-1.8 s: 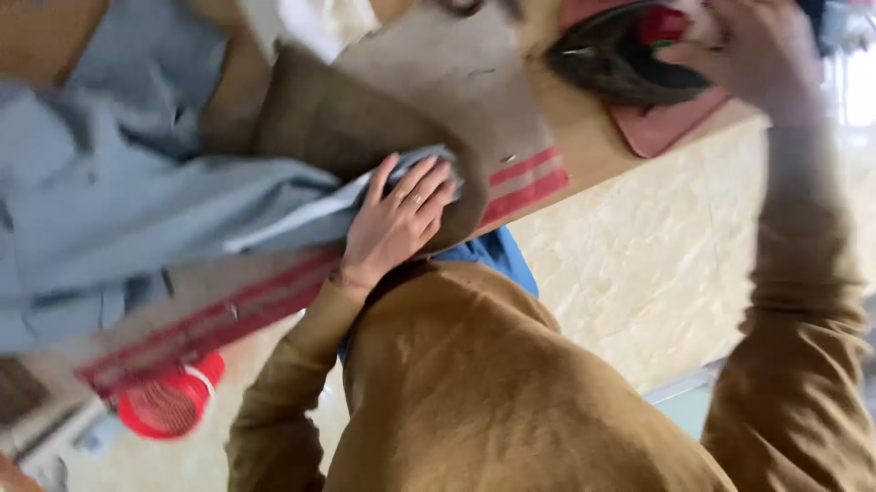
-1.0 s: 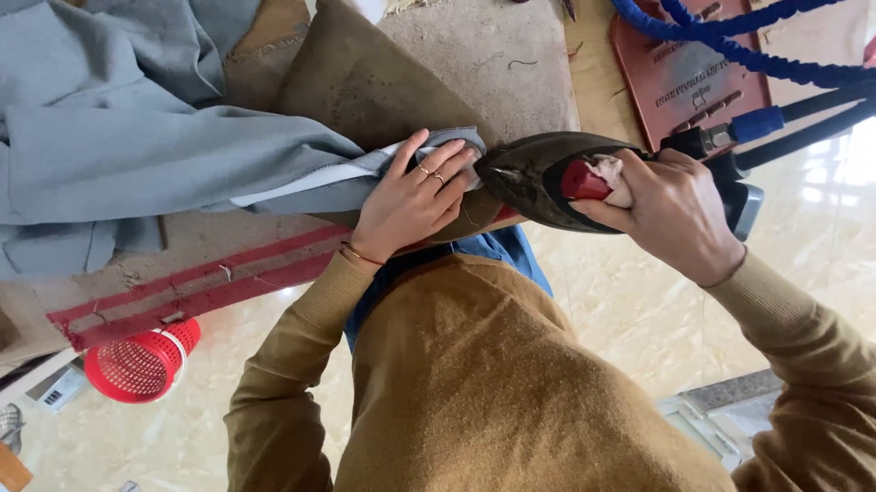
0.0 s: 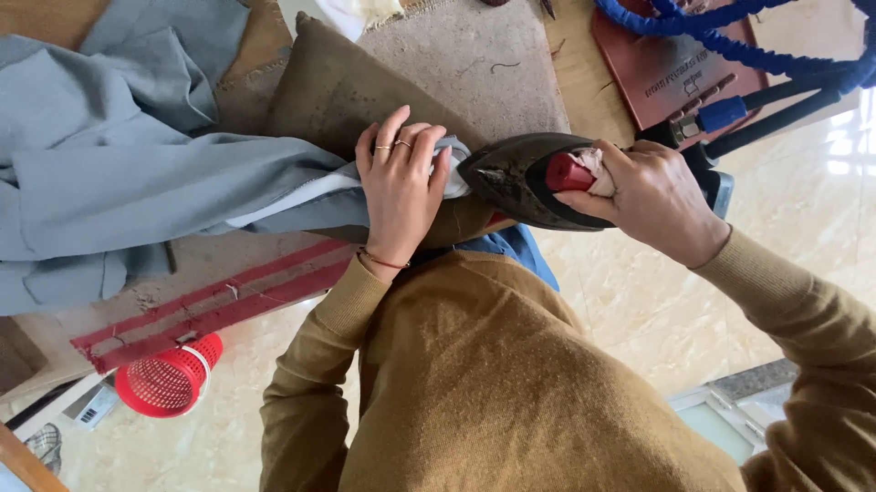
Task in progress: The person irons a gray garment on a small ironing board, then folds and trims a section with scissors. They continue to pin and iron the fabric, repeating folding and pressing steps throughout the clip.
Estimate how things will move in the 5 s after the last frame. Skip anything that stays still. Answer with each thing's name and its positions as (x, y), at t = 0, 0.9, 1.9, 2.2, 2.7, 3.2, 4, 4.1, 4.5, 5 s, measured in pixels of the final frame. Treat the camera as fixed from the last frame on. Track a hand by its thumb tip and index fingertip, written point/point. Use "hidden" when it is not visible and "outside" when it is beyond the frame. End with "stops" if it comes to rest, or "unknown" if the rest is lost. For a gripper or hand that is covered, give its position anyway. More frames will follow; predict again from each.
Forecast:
black steam iron with red handle: (586, 182) (594, 179) (707, 73) stops
gray garment: (157, 171) (158, 178) (152, 177) (136, 177) (134, 197) (86, 213) (10, 214) outside outside outside
left hand: (447, 143)/(442, 137) (452, 139)/(445, 131) (433, 182)/(420, 158) (417, 226)/(396, 207) (424, 240)/(408, 214) (425, 226)/(426, 220) (346, 196)/(353, 167) (349, 185)/(352, 134) (368, 169)/(350, 152) (374, 175)/(364, 173)
right hand: (561, 198)/(600, 163) (571, 199)/(604, 162) (679, 46)/(738, 34) (700, 47)/outside (443, 167)/(444, 159) (388, 189)/(389, 183) (340, 213)/(332, 218) (332, 215)/(320, 218) (343, 205)/(358, 167) (366, 170)/(355, 165)

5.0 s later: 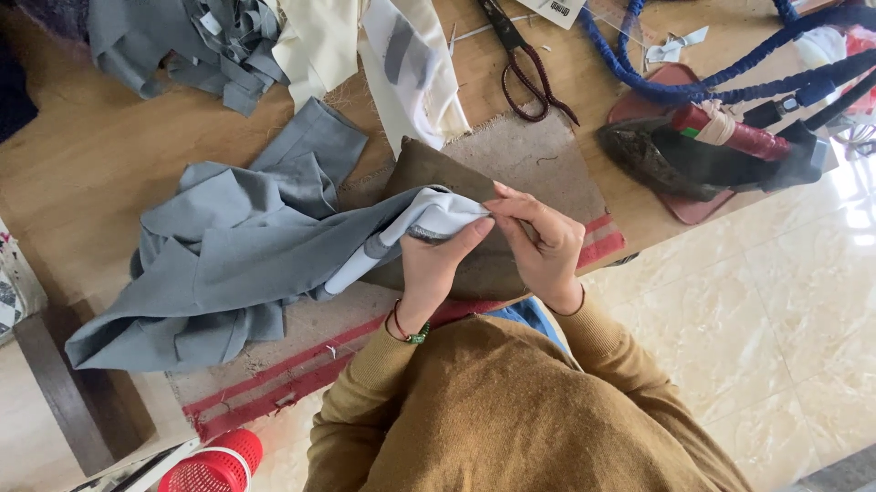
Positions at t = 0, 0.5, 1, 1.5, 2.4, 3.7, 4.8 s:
gray garment: (260, 254) (261, 253) (261, 252) (256, 253) (257, 252) (437, 240) (306, 254)
left hand: (493, 218)/(483, 219) (491, 214)/(478, 212) (488, 214)/(475, 213) (482, 231)/(471, 226) (484, 234)/(471, 224) unknown
right hand: (493, 211)/(488, 207) (495, 210)/(491, 206) (504, 203)/(490, 207) (491, 224)/(486, 218) (478, 223)/(480, 218) (520, 301)/(469, 301) (496, 259)/(484, 260)

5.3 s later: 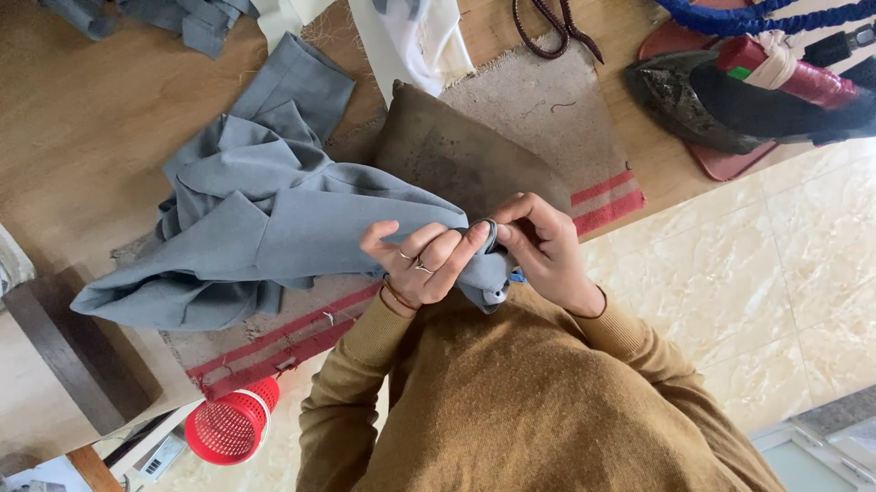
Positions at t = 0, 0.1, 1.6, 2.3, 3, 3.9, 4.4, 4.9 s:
left hand: (476, 228)/(484, 229) (479, 227)/(485, 229) (464, 230)/(463, 226) (429, 202)/(416, 191) (497, 222)/(502, 220) (501, 221)/(491, 222) (489, 222)/(483, 223) (489, 210)/(486, 210)
right hand: (500, 229)/(493, 226) (499, 227)/(495, 227) (527, 264)/(497, 236) (504, 230)/(519, 192) (508, 220)/(510, 212) (505, 206)/(509, 204) (511, 192)/(510, 202) (508, 203)/(510, 199)

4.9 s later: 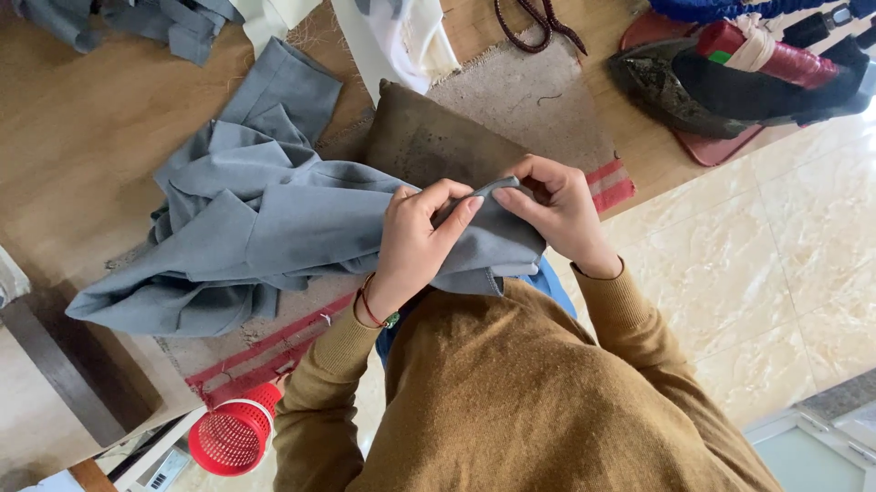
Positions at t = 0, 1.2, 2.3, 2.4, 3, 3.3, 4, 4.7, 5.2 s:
left hand: (478, 201)/(475, 201) (481, 185)/(482, 184) (512, 274)/(504, 266) (500, 259)/(495, 246) (493, 205)/(479, 163) (473, 189)/(474, 159) (468, 253)/(470, 249) (433, 160)/(449, 169) (481, 191)/(487, 190)
right hand: (497, 194)/(499, 190) (509, 175)/(526, 164) (515, 206)/(515, 197) (518, 206)/(513, 198) (486, 218)/(492, 213) (479, 236)/(492, 227) (501, 193)/(509, 167) (457, 229)/(459, 226) (501, 161)/(504, 160)

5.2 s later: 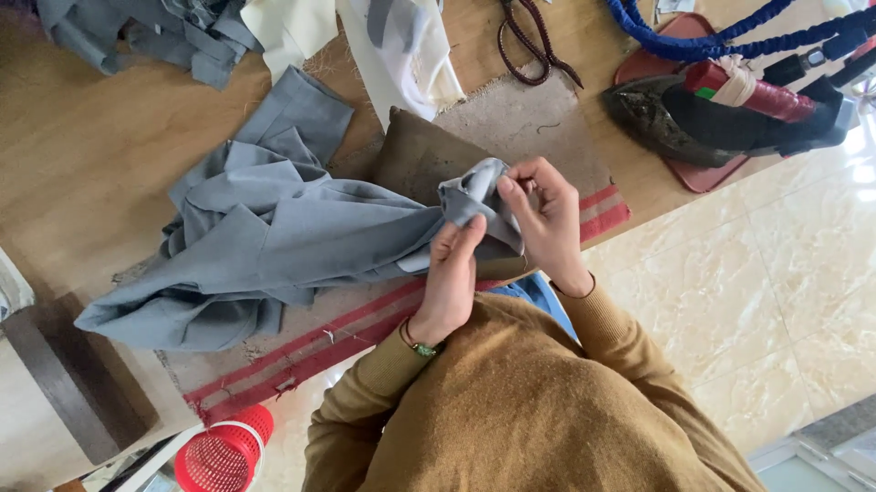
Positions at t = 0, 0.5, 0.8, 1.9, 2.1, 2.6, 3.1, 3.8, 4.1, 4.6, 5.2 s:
large tailor scissors: (521, 25) (521, 25) (521, 25) (546, 173) (555, 187) (547, 196) (541, 203) (552, 207) (556, 207) stops
left hand: (486, 208)/(492, 208) (495, 194)/(494, 169) (489, 176)/(489, 180) (466, 166)/(463, 160) (464, 170)/(463, 163) (463, 175)/(464, 171) (459, 177)/(458, 166) (463, 179)/(462, 165) (466, 182)/(464, 169) stops
right hand: (505, 181)/(507, 180) (523, 180)/(519, 176) (539, 114)/(535, 110) (572, 251)/(585, 176) (580, 250)/(594, 185) (580, 252)/(589, 187) (569, 259)/(578, 193) (573, 263)/(583, 196) stops

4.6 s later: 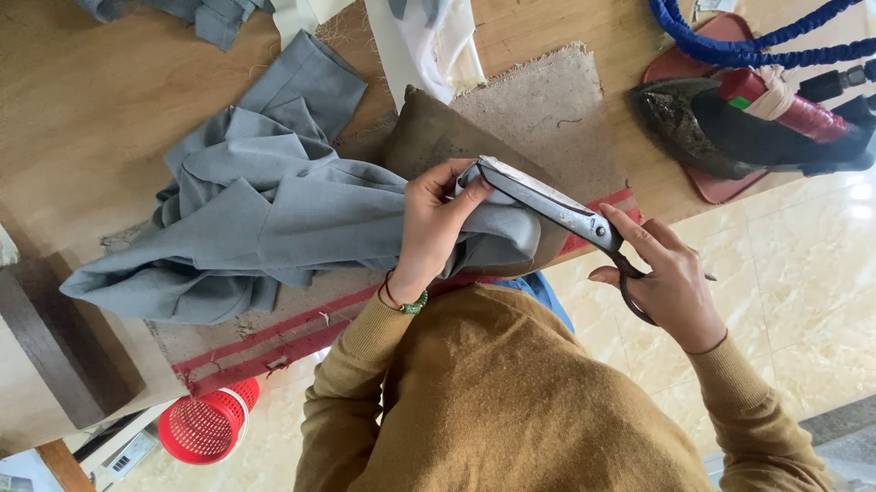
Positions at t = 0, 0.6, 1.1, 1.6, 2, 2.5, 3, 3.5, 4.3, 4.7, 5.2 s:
large tailor scissors: (587, 224) (588, 224) (616, 210) (582, 234) (584, 232) (606, 207) (568, 78) (534, 22) (543, 38) stops
left hand: (492, 179)/(489, 165) (490, 183)/(488, 169) (497, 174)/(495, 162) (493, 187)/(493, 173) (493, 189)/(491, 180) (499, 183)/(498, 169) (475, 265)/(485, 256) (501, 199)/(506, 173) (501, 226)/(505, 235) (535, 242)/(538, 241) (541, 216)/(528, 215)
right hand: (584, 273)/(604, 207) (586, 272)/(606, 209) (594, 262)/(619, 194) (583, 300)/(583, 210) (585, 297)/(591, 214) (590, 252)/(605, 188) (570, 116)/(578, 61) (525, 60)/(529, 48) (531, 278)/(526, 260) (555, 254)/(561, 227) (559, 228)/(564, 212)

